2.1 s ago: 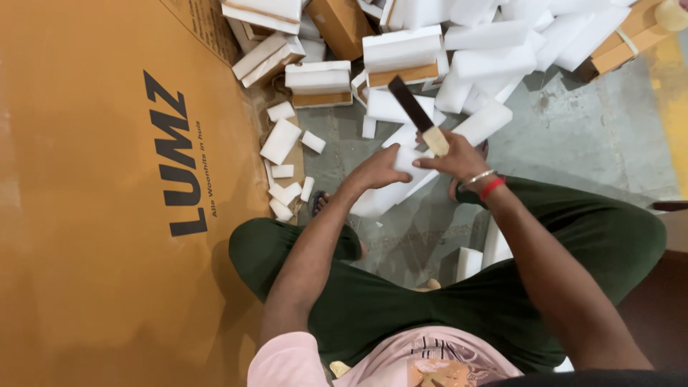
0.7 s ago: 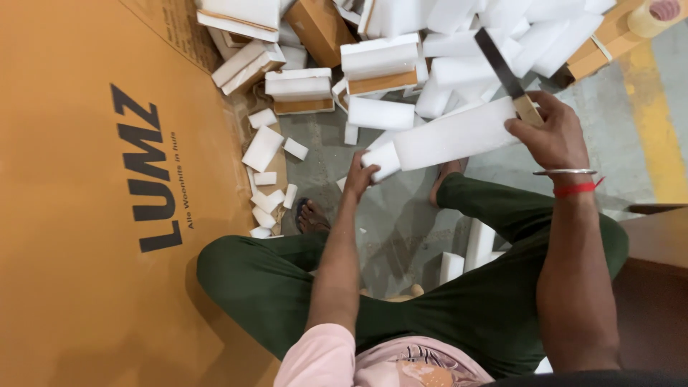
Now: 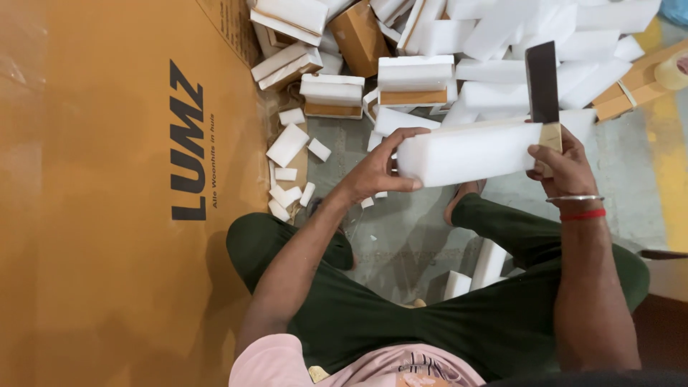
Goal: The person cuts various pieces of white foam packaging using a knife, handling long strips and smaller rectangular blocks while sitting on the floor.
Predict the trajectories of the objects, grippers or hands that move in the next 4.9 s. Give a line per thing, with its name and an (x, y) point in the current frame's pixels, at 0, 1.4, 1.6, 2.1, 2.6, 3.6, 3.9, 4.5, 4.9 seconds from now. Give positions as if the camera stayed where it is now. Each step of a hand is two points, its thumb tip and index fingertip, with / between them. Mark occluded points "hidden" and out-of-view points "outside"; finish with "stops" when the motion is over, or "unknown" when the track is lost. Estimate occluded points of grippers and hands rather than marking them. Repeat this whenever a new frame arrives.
knife with dark blade and pale handle: (545, 105) (534, 104) (530, 107) (530, 103) (534, 105) (564, 144) (509, 133) (523, 148) (428, 172)
rectangular white foam block: (478, 156) (456, 152) (454, 152) (449, 153) (432, 158) (454, 160) (418, 197) (381, 169) (364, 168)
medium-length white foam strip: (495, 131) (511, 134) (544, 128) (575, 126) outside hidden outside (480, 55) (414, 106)
left hand: (416, 187)/(425, 132) (410, 166)/(410, 136) (406, 162)/(408, 133) (405, 162)/(405, 132) (398, 169)/(398, 138) (414, 188)/(411, 147) (431, 195)/(416, 150) (413, 181)/(395, 138) (394, 181)/(397, 146)
right hand: (532, 148)/(532, 126) (513, 144)/(521, 126) (511, 145)/(516, 127) (509, 145)/(514, 126) (496, 143)/(513, 129) (525, 142)/(519, 134) (452, 165)/(475, 140) (482, 171)/(490, 156) (430, 207)/(433, 198)

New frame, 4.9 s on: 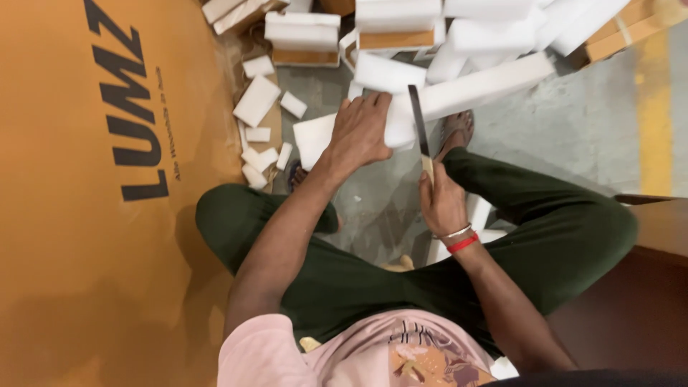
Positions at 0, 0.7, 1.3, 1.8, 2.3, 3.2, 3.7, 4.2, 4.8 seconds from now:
knife with dark blade and pale handle: (421, 134) (416, 141) (414, 121) (413, 133) (408, 146) (386, 161) (389, 165) (388, 167) (385, 169)
rectangular white foam block: (349, 131) (353, 134) (359, 140) (360, 143) (359, 146) (349, 161) stops
medium-length white foam strip: (446, 99) (440, 103) (446, 109) (440, 114) (437, 118) (413, 143) (414, 145) (415, 143) (420, 133)
left hand: (383, 145)/(386, 104) (387, 148)/(387, 107) (390, 156)/(397, 113) (389, 156)/(396, 118) (392, 161)/(395, 122) (374, 177)/(376, 145) (376, 179)/(377, 145) (375, 180)/(376, 145) (374, 175)/(370, 137)
right hand: (423, 175)/(427, 164) (420, 181)/(428, 176) (418, 163)/(427, 163) (418, 175)/(428, 172) (416, 181)/(420, 176) (392, 182)/(391, 181) (397, 188)/(395, 187) (395, 192)/(393, 192) (394, 186)/(392, 186)

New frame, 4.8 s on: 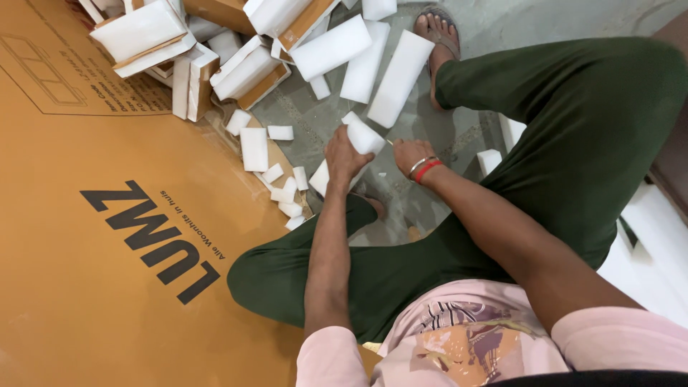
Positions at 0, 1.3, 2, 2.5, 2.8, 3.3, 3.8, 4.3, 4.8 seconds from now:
knife with dark blade and pale handle: (385, 140) (391, 96) (407, 100) (436, 60) (476, 32) (490, 11) outside (458, 23) (431, 40)
rectangular white foam block: (344, 157) (386, 164) (398, 164) (396, 115) (424, 84) (421, 60) (450, 36) (388, 77) (367, 91)
medium-length white foam strip: (400, 78) (400, 78) (400, 78) (400, 78) (400, 78) (403, 88) (374, 90) (355, 69) (348, 63)
short white foam slab: hidden (362, 167) outside stops
left hand: (373, 155)/(347, 125) (361, 136)/(344, 116) (341, 55)/(294, 37) (394, 145)/(381, 112) (372, 116)/(371, 104) (391, 121)/(385, 139) (354, 125)/(341, 110) (342, 149)/(317, 103) (343, 153)/(309, 106)
right hand: (402, 149)/(403, 149) (382, 129)/(385, 117) (388, 135)/(409, 123) (400, 87)/(419, 84) (429, 66)/(454, 55) (439, 43)/(468, 29) (475, 17)/(496, 8) (425, 46)/(425, 33) (403, 63)/(402, 49)

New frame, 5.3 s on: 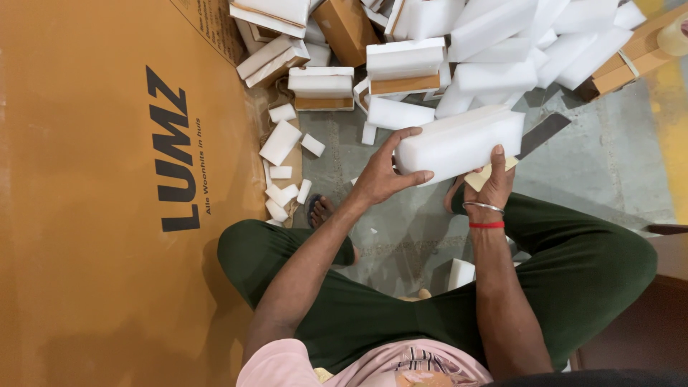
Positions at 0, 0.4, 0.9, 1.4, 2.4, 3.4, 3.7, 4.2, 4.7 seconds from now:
knife with dark blade and pale handle: (527, 145) (535, 146) (533, 151) (535, 151) (484, 142) (430, 147) (414, 158) (409, 162) (400, 153)
rectangular white foam block: (464, 148) (468, 147) (464, 153) (462, 152) (417, 180) (360, 165) (358, 165) (353, 165) (352, 175)
medium-length white foam strip: (451, 124) (460, 121) (465, 120) (469, 120) (448, 135) (399, 135) (395, 139) (391, 144) (360, 165)
left hand: (430, 177)/(418, 131) (428, 181)/(422, 134) (426, 182)/(419, 137) (424, 182)/(419, 136) (423, 191)/(406, 134) (396, 175)/(385, 130) (394, 179)/(384, 132) (385, 175)/(382, 146) (386, 185)/(382, 152)
right hand: (499, 147)/(494, 140) (498, 149)/(501, 140) (496, 153)/(502, 144) (495, 153)/(503, 142) (436, 173)/(452, 152) (436, 188)/(443, 170) (423, 195)/(427, 179) (417, 201)/(424, 195) (409, 193)/(417, 191)

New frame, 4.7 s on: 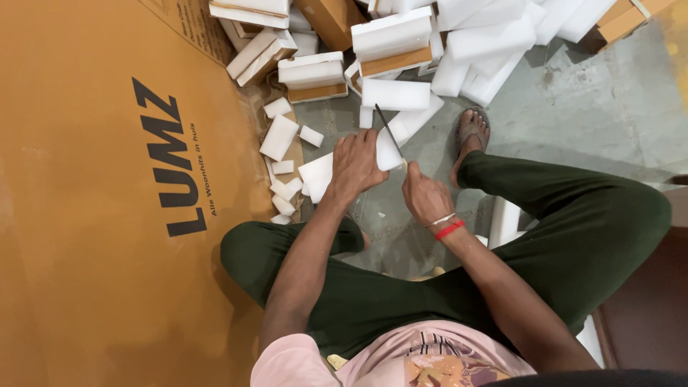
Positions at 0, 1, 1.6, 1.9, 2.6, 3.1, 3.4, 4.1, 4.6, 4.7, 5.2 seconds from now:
knife with dark blade and pale handle: (392, 139) (335, 123) (297, 127) (299, 137) (305, 138) (344, 101) (333, 124) (389, 118) (418, 111) (424, 114) (429, 136)
rectangular white foam block: (346, 166) (291, 152) (257, 162) (249, 161) (246, 157) (271, 160) (294, 164) (312, 152) (364, 171) stops
medium-length white foam strip: (349, 156) (304, 132) (270, 137) (262, 137) (250, 141) (285, 128) (289, 133) (311, 118) (391, 177) (396, 180) (400, 190)
left hand: (382, 173)/(374, 139) (331, 153)/(316, 117) (300, 153)/(275, 123) (290, 156)/(260, 120) (288, 149)/(255, 112) (304, 166)/(284, 120) (319, 181)/(310, 131) (327, 162)/(302, 109) (377, 148)/(365, 122) (382, 146)/(369, 130) (391, 157)/(373, 136)
right hand: (406, 178)/(414, 175) (360, 161)/(363, 154) (319, 148)/(318, 140) (328, 165)/(329, 158) (327, 160)/(327, 151) (345, 144)/(350, 124) (345, 167)/(346, 121) (375, 142)/(374, 132) (392, 162)/(400, 141) (397, 162)/(404, 148) (410, 165)/(414, 162)

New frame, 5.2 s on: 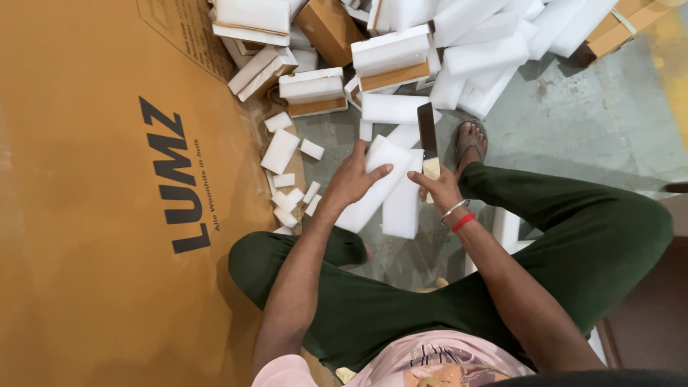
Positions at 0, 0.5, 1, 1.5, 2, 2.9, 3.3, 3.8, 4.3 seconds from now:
knife with dark blade and pale handle: (429, 145) (544, 4) (438, 138) (669, 125) (519, 285) (464, 317) (519, 318) (504, 321) (502, 326)
rectangular white foam block: (369, 185) (369, 190) (394, 196) (392, 143) (369, 128) (369, 129) (370, 117) (371, 131) (379, 132)
medium-length white foam strip: (403, 199) (591, 11) hidden hidden hidden hidden hidden hidden hidden
long white foam strip: hidden (479, 265) (479, 265) (479, 265) (479, 265) outside (577, 352) (551, 365) outside
left hand: (392, 168)/(374, 147) (381, 163)/(364, 145) (416, 188)/(414, 157) (372, 165)/(367, 144) (349, 150)/(348, 125) (353, 155)/(357, 142) (356, 150)/(356, 137) (359, 154)/(362, 143) (365, 164)/(368, 139)
right hand: (411, 174)/(416, 171) outside (435, 186)/(434, 167) (647, 146)/(634, 122) (529, 310)/(525, 307) (458, 341)/(468, 328) (521, 348)/(523, 331) (489, 333)/(511, 329) (482, 342)/(503, 338)

